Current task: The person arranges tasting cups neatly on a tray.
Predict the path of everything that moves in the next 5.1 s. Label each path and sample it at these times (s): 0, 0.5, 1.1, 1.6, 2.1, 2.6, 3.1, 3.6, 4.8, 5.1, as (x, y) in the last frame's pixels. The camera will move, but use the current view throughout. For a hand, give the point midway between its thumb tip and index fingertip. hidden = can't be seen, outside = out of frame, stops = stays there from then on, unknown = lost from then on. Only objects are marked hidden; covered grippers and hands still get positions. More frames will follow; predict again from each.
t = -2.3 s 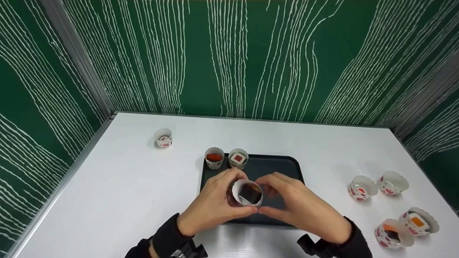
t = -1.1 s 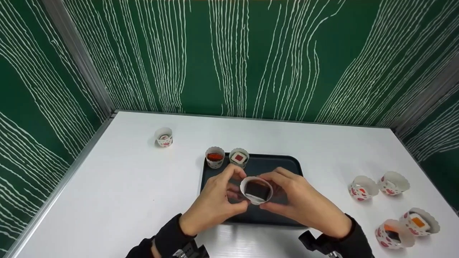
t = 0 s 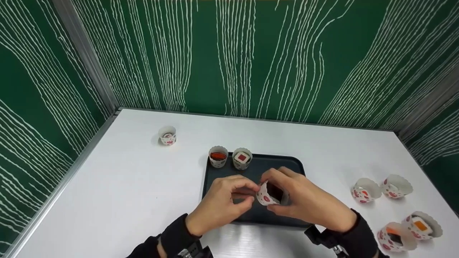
paper cup with dark brown piece: (271, 193) (273, 179) (267, 164) stops
left hand: (266, 194) (257, 187) (244, 172) (241, 169) (241, 170) (242, 171) (244, 174) (247, 177) (205, 131) (191, 123)
right hand: (273, 194) (276, 179) (272, 164) (269, 162) (268, 162) (266, 160) (267, 161) (271, 154) (287, 158) (290, 158)

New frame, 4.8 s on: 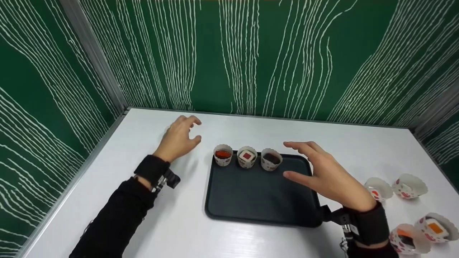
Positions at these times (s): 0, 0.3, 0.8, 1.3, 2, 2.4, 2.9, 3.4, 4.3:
paper cup with round pink-centered piece: hidden hidden (175, 132) (175, 132) (178, 133) (183, 135) (197, 140) (224, 151) (260, 170)
left hand: (209, 130) (196, 122) (184, 128) (183, 131) (188, 131) (193, 132) (208, 137) (238, 150) (274, 168)
right hand: (291, 157) (294, 157) (292, 159) (291, 160) (292, 162) (292, 162) (290, 163) (289, 164) (281, 172)

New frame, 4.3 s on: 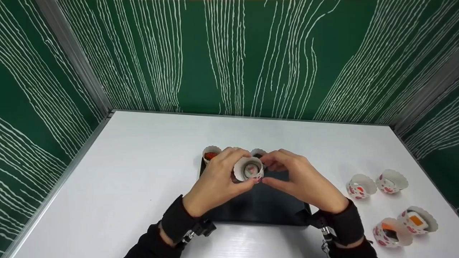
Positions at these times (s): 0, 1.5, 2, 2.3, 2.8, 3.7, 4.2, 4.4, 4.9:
paper cup with round pink-centered piece: (249, 171) (264, 172) (267, 172) (278, 165) (281, 161) (278, 162) (280, 162) stops
left hand: (263, 168) (265, 172) (263, 171) (245, 153) (232, 145) (235, 148) stops
right hand: (270, 172) (270, 170) (279, 171) (290, 163) (295, 160) (287, 159) (288, 159) (288, 159) (293, 158)

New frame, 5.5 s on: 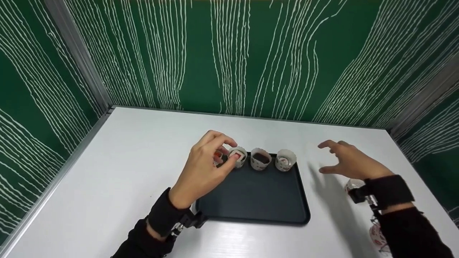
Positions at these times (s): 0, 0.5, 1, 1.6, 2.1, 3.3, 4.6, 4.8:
paper cup with red-dotted white piece: (354, 188) (354, 188) (356, 188) (355, 187) (351, 181) (294, 171) (272, 167) (272, 167)
left hand: (247, 152) (249, 153) (253, 159) (255, 162) (261, 166) (279, 175) (269, 164) (269, 164)
right hand: (327, 158) (354, 174) (359, 182) (361, 186) (352, 180) (294, 166) (275, 165) (276, 165)

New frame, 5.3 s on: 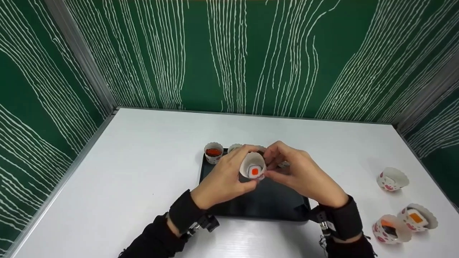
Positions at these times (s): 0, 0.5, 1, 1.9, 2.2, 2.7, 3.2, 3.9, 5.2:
paper cup with red-dotted white piece: (253, 167) (246, 172) (235, 176) (214, 175) stops
left hand: (270, 164) (263, 171) (250, 174) (230, 174) (229, 176) (228, 178) (228, 175) (230, 168) (233, 170)
right hand: (273, 167) (267, 177) (267, 178) (271, 176) (270, 176) (271, 176) (271, 176) (288, 176) (392, 163)

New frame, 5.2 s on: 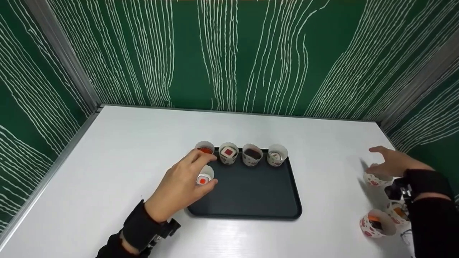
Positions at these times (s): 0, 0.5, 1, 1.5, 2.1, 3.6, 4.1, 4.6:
floral paper cup with white contents: (377, 176) (375, 175) (366, 167) (356, 157) (335, 153) (282, 166) (273, 168) (267, 168)
left hand: (225, 169) (225, 169) (224, 168) (225, 168) (237, 166) (267, 165) (267, 169) (265, 168)

